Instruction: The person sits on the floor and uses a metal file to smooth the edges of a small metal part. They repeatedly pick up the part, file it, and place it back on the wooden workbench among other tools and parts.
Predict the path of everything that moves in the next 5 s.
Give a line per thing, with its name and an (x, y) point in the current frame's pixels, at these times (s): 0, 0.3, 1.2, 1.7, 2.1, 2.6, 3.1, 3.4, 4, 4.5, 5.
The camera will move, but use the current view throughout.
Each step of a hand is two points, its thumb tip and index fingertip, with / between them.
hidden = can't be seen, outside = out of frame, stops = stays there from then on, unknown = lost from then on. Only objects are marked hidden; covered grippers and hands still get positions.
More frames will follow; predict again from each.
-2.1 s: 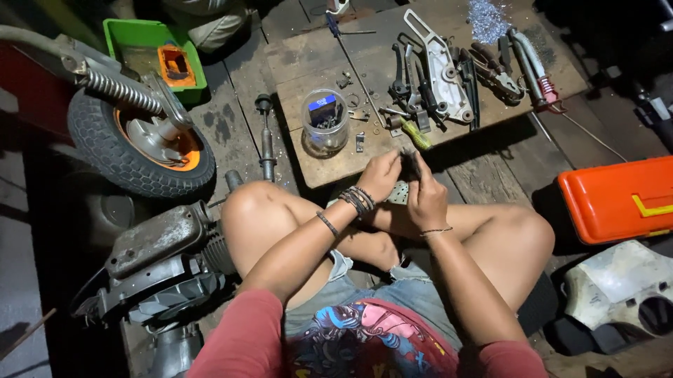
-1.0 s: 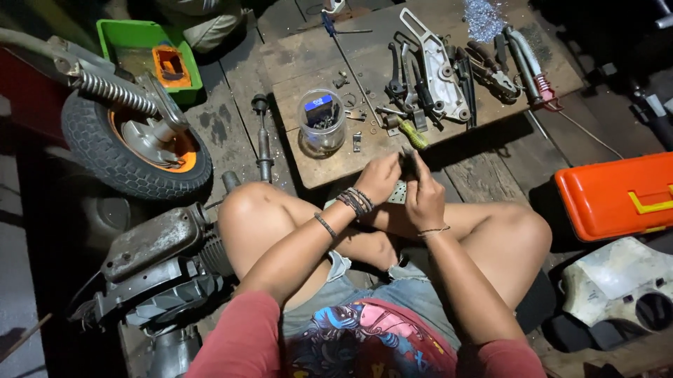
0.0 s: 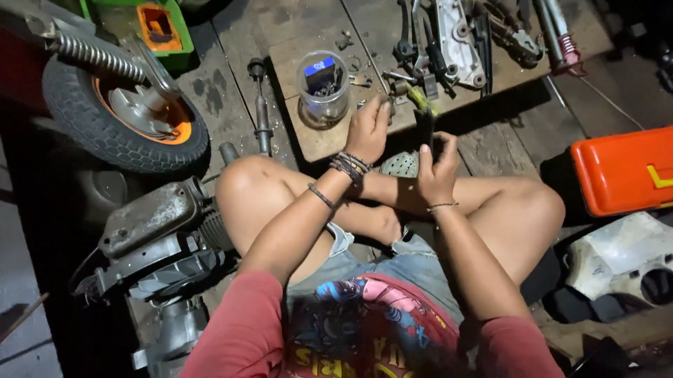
dark flat hand file / brush tool: (425, 128) (420, 130) (414, 128) (412, 132) (411, 130) (429, 130) (435, 131) (429, 132) (425, 129) (431, 123) (417, 133)
tiny metal part: (387, 99) (392, 106) (405, 127) (398, 121) (398, 118) (383, 102) (412, 142) (412, 138) (395, 121) stops
left hand: (383, 103)/(393, 112) (396, 115)/(391, 106) (406, 135)/(397, 145) (399, 134)/(393, 141) (399, 127)/(392, 134) (384, 108)/(385, 114) (409, 144)/(406, 150) (406, 144)/(412, 137) (401, 129)/(399, 124) (394, 117)/(390, 117) (389, 111)/(392, 128)
right hand: (427, 148)/(432, 137) (421, 145)/(428, 134) (419, 146)/(423, 135) (417, 147)/(421, 136) (417, 147)/(420, 136) (429, 141)/(432, 131) (418, 142)/(419, 151) (414, 146)/(415, 152) (422, 144)/(436, 121) (431, 138)/(447, 119) (419, 144)/(427, 132)

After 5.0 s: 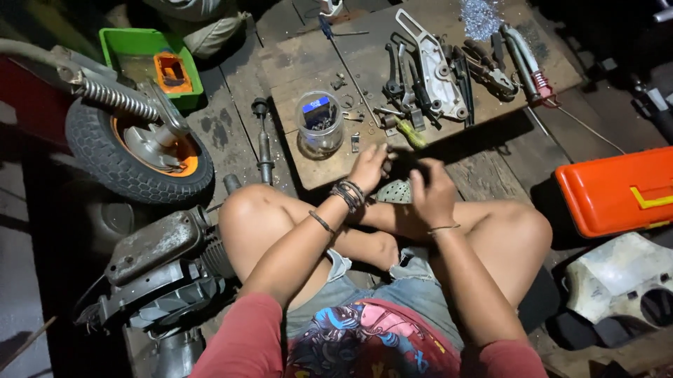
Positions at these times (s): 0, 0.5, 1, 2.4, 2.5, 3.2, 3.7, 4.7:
dark flat hand file / brush tool: (410, 163) (412, 158) (413, 167) (421, 156) (414, 160) (418, 155) (410, 143) (418, 110)
left hand: (384, 143)/(387, 159) (381, 144)/(389, 161) (375, 133)/(380, 150) (391, 152)/(394, 157) (396, 155)/(398, 161) (393, 156)/(391, 148) (313, 104)/(302, 106) (363, 147)/(358, 138)
right hand: (413, 173)/(419, 162) (417, 169)/(419, 157) (418, 172)/(416, 158) (423, 173)/(429, 158) (412, 173)/(415, 158) (424, 168)/(429, 157) (413, 159)/(410, 154) (420, 122)/(416, 119)

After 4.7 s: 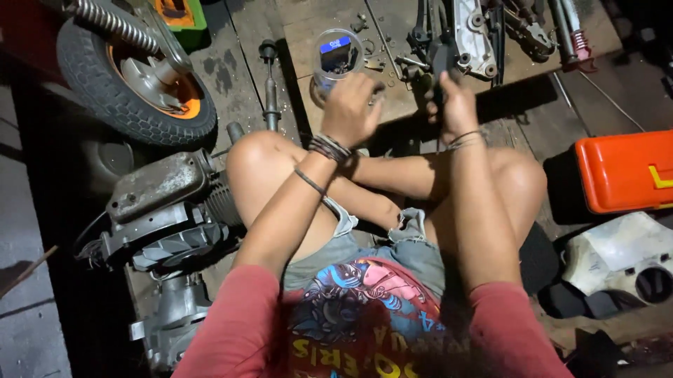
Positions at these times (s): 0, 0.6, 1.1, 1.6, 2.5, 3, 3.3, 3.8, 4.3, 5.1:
dark flat hand file / brush tool: (443, 60) (459, 57) (459, 69) (459, 75) (448, 69) (443, 68) (441, 70) (419, 84) (460, 75) (433, 87)
small flat rusty metal bracket: (373, 65) (373, 65) hidden hidden (405, 80) (411, 97) (409, 109) (385, 99) (400, 87) (408, 121)
left hand: (380, 96)/(377, 85) (393, 95)/(393, 79) (391, 69)/(389, 65) (391, 73)/(384, 76) (397, 83)/(391, 70) (399, 105)/(397, 95) (410, 117)/(412, 117) (383, 103)/(381, 102) (381, 101)/(383, 96) (400, 120)/(403, 126)
right hand: (444, 74)/(439, 70) (456, 75)/(462, 63) (457, 79)/(468, 74) (457, 87)/(467, 81) (440, 88)/(458, 73) (438, 87)/(457, 70) (429, 96)/(452, 76) (428, 101)/(432, 80) (463, 99)/(470, 77) (425, 107)/(443, 89)

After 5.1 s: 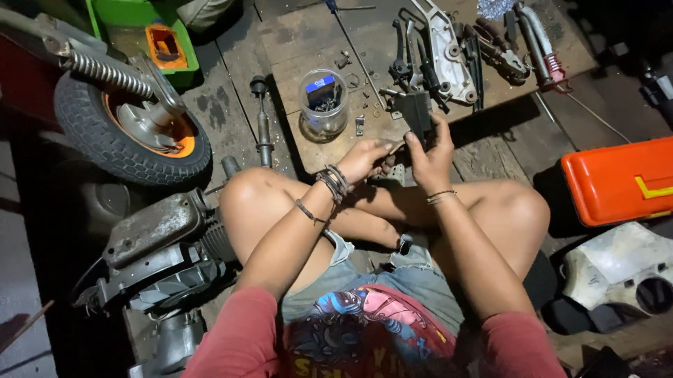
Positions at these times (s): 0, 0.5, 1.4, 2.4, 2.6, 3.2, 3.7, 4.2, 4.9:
dark flat hand file / brush tool: (416, 113) (390, 133) (425, 105) (423, 110) (427, 107) (420, 113) (419, 120) (420, 117) (399, 134)
small flat rusty metal bracket: (396, 146) (371, 131) (375, 125) (403, 145) (384, 123) (388, 130) (378, 127) (401, 146) (375, 130)
left hand: (388, 145)/(392, 151) (367, 128)/(371, 147) (371, 130)/(364, 143) (396, 157)/(387, 153) (377, 134)/(373, 145) (380, 136)/(385, 153) (375, 132)/(377, 152) (394, 149)/(394, 167) (372, 135)/(373, 146)
right hand: (411, 132)/(426, 115) (400, 149)/(402, 129) (432, 128)/(438, 104) (417, 131)/(438, 114) (430, 126)/(440, 109) (423, 131)/(432, 114) (423, 136)/(433, 118) (416, 134)/(425, 126) (403, 146)/(409, 141)

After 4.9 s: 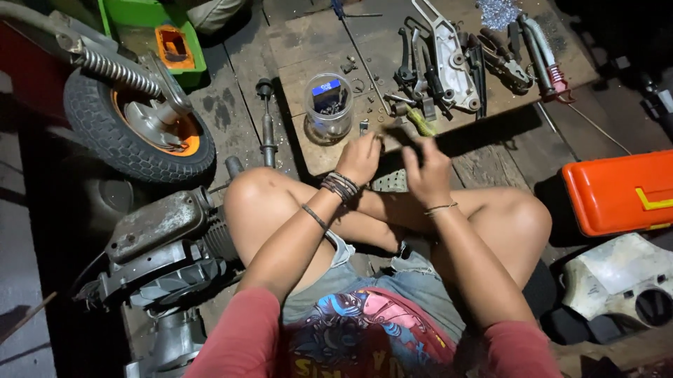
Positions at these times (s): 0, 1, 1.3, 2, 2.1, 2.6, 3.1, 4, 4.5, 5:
dark flat hand file / brush tool: (403, 138) (418, 115) (420, 115) (420, 116) (406, 128) (411, 122) (434, 115) (417, 124) (402, 129) (415, 121)
small flat rusty metal bracket: (379, 133) (381, 127) (387, 126) (379, 128) (376, 130) (387, 135) (392, 128) (378, 126) (379, 128) (384, 129)
right hand: (407, 150)/(412, 144) (421, 130)/(427, 127) (425, 133)/(429, 133) (424, 132)/(431, 135) (408, 145)/(414, 140) (408, 141)/(421, 132) (434, 134)/(438, 125) (415, 142)/(421, 141) (405, 149)/(411, 135) (419, 141)/(424, 134)

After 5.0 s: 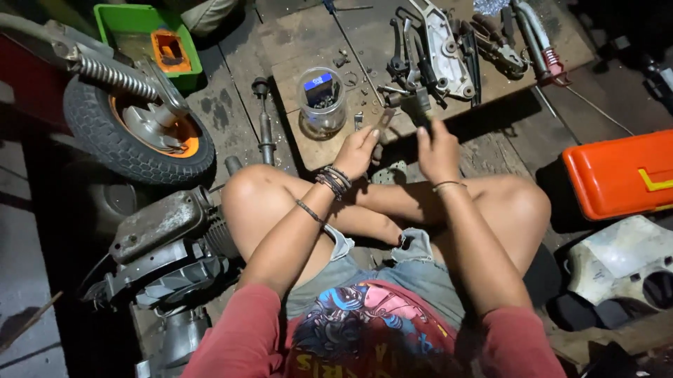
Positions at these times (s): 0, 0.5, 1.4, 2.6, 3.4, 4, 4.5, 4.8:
dark flat hand file / brush tool: (416, 110) (403, 124) (417, 113) (422, 117) (410, 103) (368, 95) (369, 87) (399, 88)
small flat rusty metal bracket: (385, 120) (394, 140) (365, 117) (348, 104) (325, 81) (343, 96) (359, 110) (369, 118)
left hand: (374, 131)/(380, 145) (397, 149)/(388, 153) (363, 119)/(359, 111) (346, 111)/(354, 101) (326, 86)/(320, 89) (279, 74)/(276, 71) (323, 97)/(317, 94) (376, 134)/(366, 117)
right hand: (420, 131)/(426, 123) (402, 144)/(406, 132) (423, 130)/(427, 125) (424, 131)/(431, 134) (407, 120)/(417, 106) (360, 119)/(374, 117) (365, 114)/(379, 111) (379, 111)/(392, 120)

